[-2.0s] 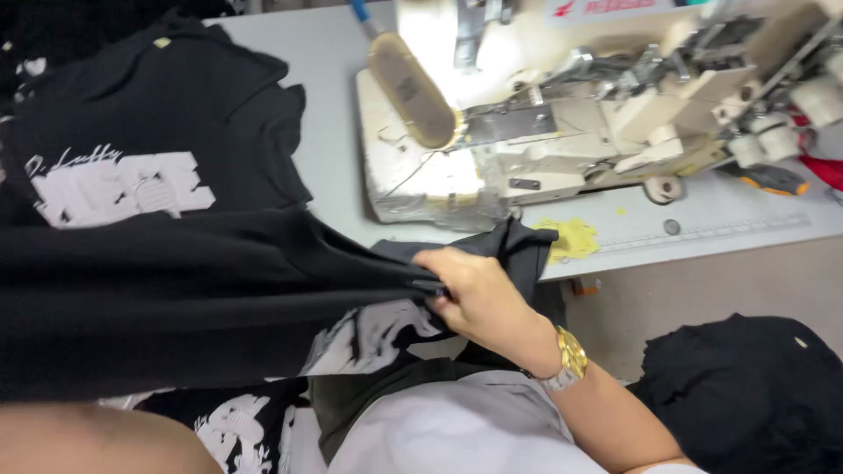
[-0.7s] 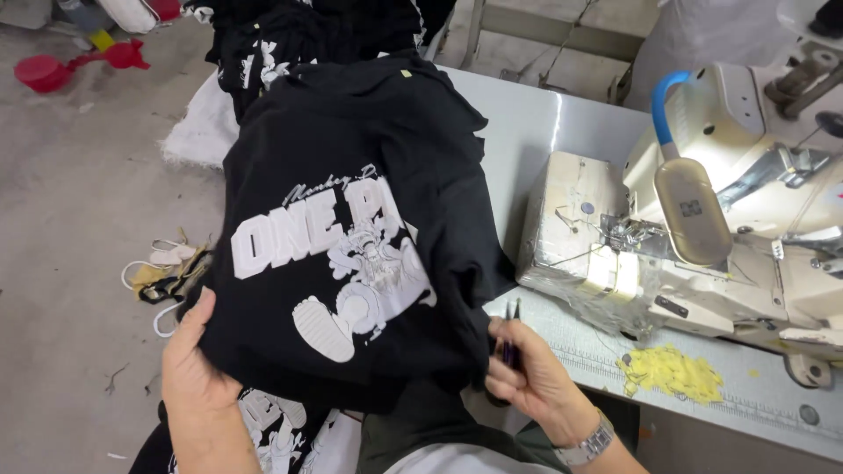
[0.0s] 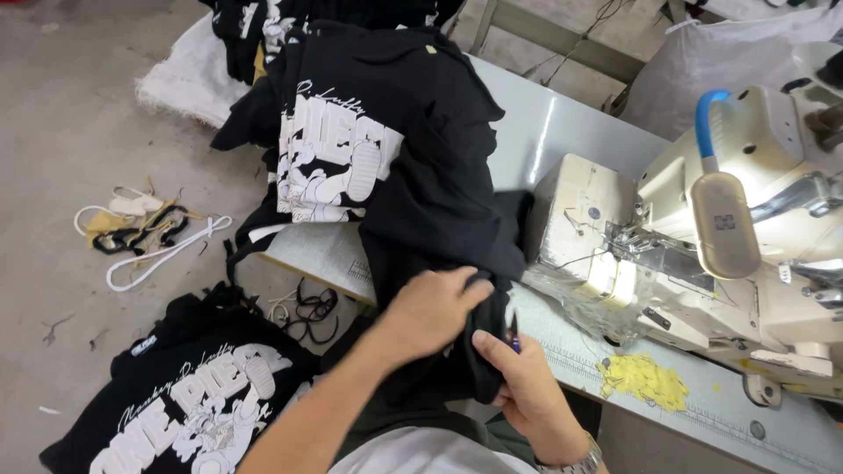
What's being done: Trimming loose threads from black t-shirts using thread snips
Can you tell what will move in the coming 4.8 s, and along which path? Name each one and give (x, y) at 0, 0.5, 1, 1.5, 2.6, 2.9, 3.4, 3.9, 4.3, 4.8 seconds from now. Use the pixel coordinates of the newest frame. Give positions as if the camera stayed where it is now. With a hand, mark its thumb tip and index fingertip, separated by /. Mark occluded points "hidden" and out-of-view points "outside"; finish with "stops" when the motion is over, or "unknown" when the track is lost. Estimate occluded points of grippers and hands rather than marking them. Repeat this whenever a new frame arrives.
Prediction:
black printed t-shirt: (435, 250) (209, 300) (408, 331) stops
black printed t-shirt: (349, 125) (349, 125) (349, 125) (349, 125) (384, 133) (436, 117) (493, 269) (560, 295) (566, 292) (579, 278)
blue-handled thread snips: (514, 336) (388, 159) (307, 351) (548, 342) (507, 346) (553, 349) (636, 369) (743, 335) (772, 340) (722, 347)
small yellow sticker: (431, 50) (431, 50) (431, 50) (431, 50) (431, 50) (475, 103) (550, 358) (618, 295) (619, 276) (662, 290)
left hand: (479, 280)/(466, 282) outside outside (331, 89)/(335, 89) (397, 44)/(369, 47) (460, 47)/(452, 53) (528, 221)/(541, 177) (734, 313)/(676, 292) (636, 256)/(628, 257) (664, 270)/(665, 267)
right hand: (486, 328)/(496, 345) (345, 178)/(392, 198) (306, 361)/(298, 351) (539, 337)/(528, 323) (508, 352)/(505, 333) (550, 334)/(544, 325) (571, 395)/(638, 287) (704, 323)/(704, 341) (739, 311)/(731, 340) (697, 307)/(710, 317)

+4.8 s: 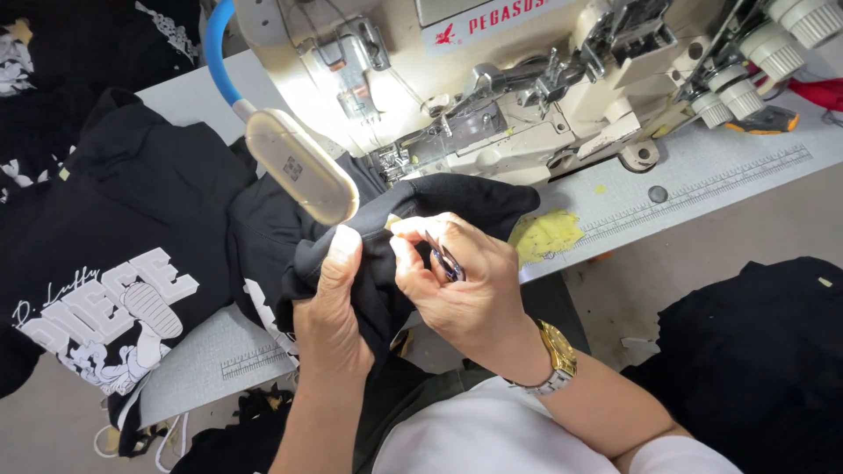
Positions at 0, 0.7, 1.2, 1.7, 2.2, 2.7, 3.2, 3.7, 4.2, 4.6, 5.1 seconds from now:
black printed t-shirt: (356, 250) (348, 257) (362, 257) (367, 251) (355, 253) (357, 253) (359, 246) (342, 257) (348, 252) (346, 261) (342, 261)
blue-handled thread snips: (444, 257) (453, 227) (537, 217) (571, 238) (447, 197) (474, 185) (435, 213) (395, 242) (394, 244) stops
small yellow sticker: (394, 222) (436, 220) (462, 219) hidden hidden hidden hidden hidden hidden hidden hidden
left hand: (356, 222)/(356, 217) (352, 241)/(330, 200) (314, 204)/(316, 185) (303, 195)/(311, 177) (381, 218)/(339, 181) (398, 219)/(373, 189) (331, 217)/(325, 214) (319, 212)/(314, 223) (328, 192)/(338, 189) (314, 183)/(348, 188) (303, 184)/(347, 195)
right hand: (398, 238)/(408, 242) (418, 252)/(418, 250) (476, 224)/(484, 230) (560, 230)/(549, 217) (400, 209)/(405, 223) (416, 193)/(411, 194) (461, 214)/(439, 222) (363, 239)/(359, 223) (362, 238)/(353, 224) (361, 241)/(354, 240) (357, 238)/(352, 237)

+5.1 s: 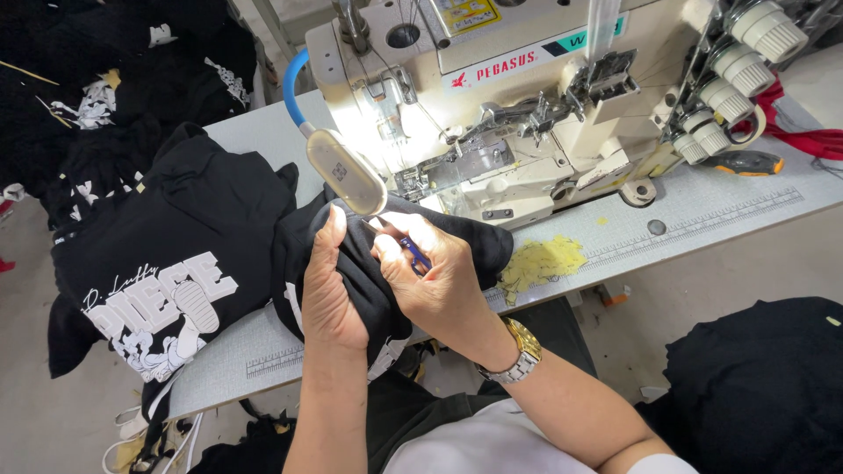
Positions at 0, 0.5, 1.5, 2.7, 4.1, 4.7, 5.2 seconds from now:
blue-handled thread snips: (408, 248) (408, 246) (406, 241) (404, 245) (406, 248) (408, 249) (461, 209)
left hand: (344, 193)/(378, 205) (347, 192)/(373, 196) (347, 191)/(371, 189) (361, 203)/(372, 193) (361, 208)/(377, 202) (366, 215)/(375, 200) (367, 220)/(352, 213)
right hand: (383, 241)/(380, 240) (383, 239)/(379, 244) (382, 232)/(380, 241) (379, 237)/(385, 231) (375, 235)/(392, 244) (381, 239)/(395, 248) (416, 219)/(433, 239)

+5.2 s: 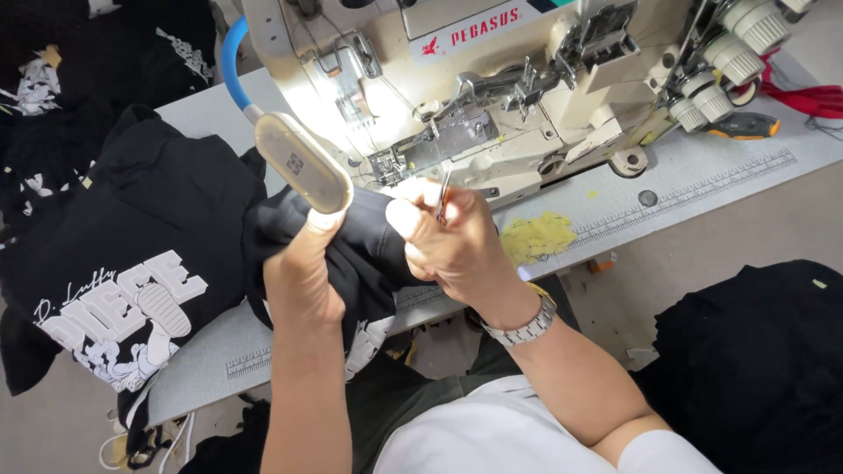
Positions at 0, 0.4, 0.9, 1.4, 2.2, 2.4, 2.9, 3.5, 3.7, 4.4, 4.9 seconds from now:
black printed t-shirt: (356, 263) (357, 259) (355, 267) (366, 260) (395, 256) (394, 250) (379, 305) (276, 365) (263, 317) (364, 283) (377, 274)
blue-handled thread snips: (443, 195) (452, 198) (424, 216) (457, 196) (565, 180) (563, 183) (697, 235) (459, 318) (351, 336) (487, 224) (530, 211)
left hand: (340, 210)/(322, 203) (326, 188)/(314, 194) (367, 203)/(336, 196) (354, 197)/(338, 184) (328, 194)/(331, 173) (324, 199)/(321, 166) (276, 435)/(254, 437) (123, 278)/(152, 252) (148, 215)/(142, 179) (289, 230)/(286, 220) (300, 209)/(298, 204)
right hand: (393, 208)/(413, 230) (397, 209)/(397, 208) (378, 216)/(387, 218) (417, 229)/(414, 218) (520, 208)/(508, 193) (512, 211)/(497, 189) (613, 203)/(624, 212) (404, 307)/(400, 311) (331, 338)/(326, 343) (450, 218)/(446, 229) (475, 199)/(475, 203)

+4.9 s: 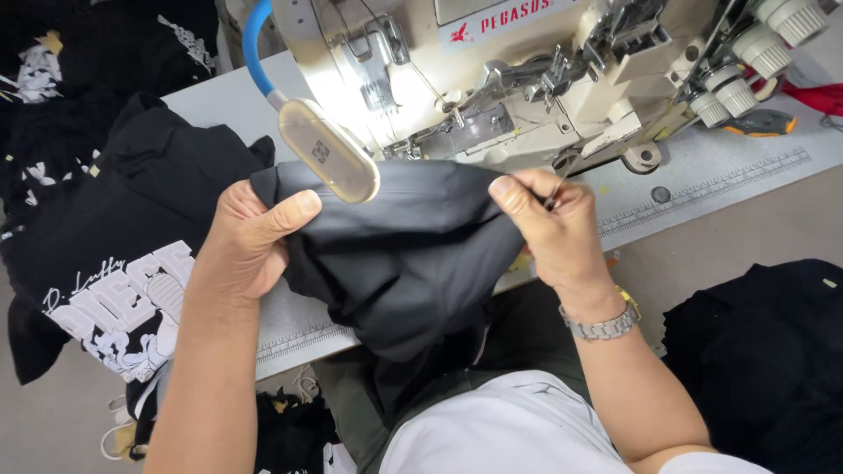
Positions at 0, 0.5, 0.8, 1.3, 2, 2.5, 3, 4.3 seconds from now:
black printed t-shirt: (395, 263) (384, 256) (384, 247) (250, 298) (192, 344) (118, 371) (178, 362) outside
blue-handled thread snips: (549, 201) (522, 203) (538, 186) (445, 304) (347, 297) (280, 250) (332, 271) (388, 318)
left hand: (320, 196)/(317, 191) (265, 118)/(265, 111) (253, 113)/(250, 97) outside/(6, 205) unknown
right hand: (493, 189)/(493, 193) (485, 204)/(508, 211) (498, 188)/(513, 196) (409, 325)/(419, 289) (346, 295)/(347, 280) (250, 237)/(271, 229) (317, 281)/(317, 281) (370, 326)/(368, 321)

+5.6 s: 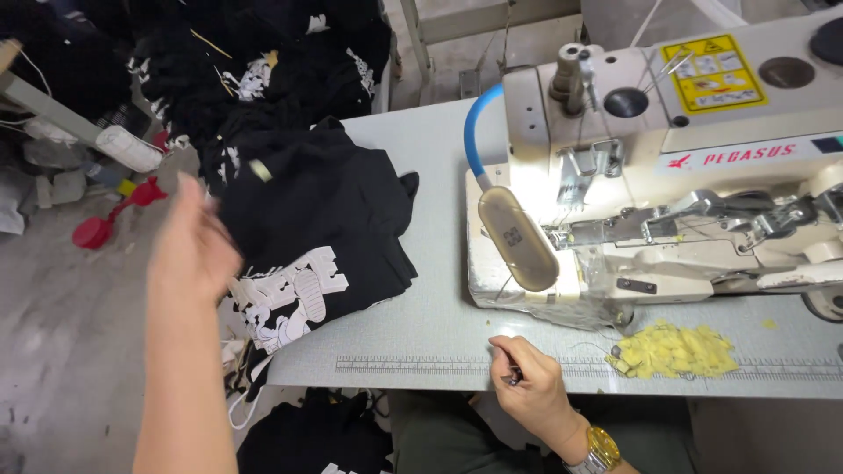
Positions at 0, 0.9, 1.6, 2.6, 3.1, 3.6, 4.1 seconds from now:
black printed t-shirt: (310, 217) (399, 339) (490, 376) (504, 383) (511, 362) (519, 375) (491, 348)
blue-handled thread snips: (510, 367) (502, 408) (605, 345) (580, 351) (700, 377) (741, 381) (664, 331)
small yellow sticker: (259, 170) hidden (489, 308) (586, 312) (642, 315) (676, 333) hidden
left hand: (212, 188)/(227, 190) (422, 464)/(418, 424) (451, 299)/(451, 304) (525, 329)/(512, 327) (472, 285)/(469, 293) (497, 281)/(483, 294) (464, 236)/(447, 254)
right hand: (497, 351)/(491, 346) (484, 402)/(463, 371) (586, 320)/(569, 308) (549, 321)/(548, 329) (663, 325)/(663, 324) (679, 349)/(672, 328) (615, 297)/(603, 303)

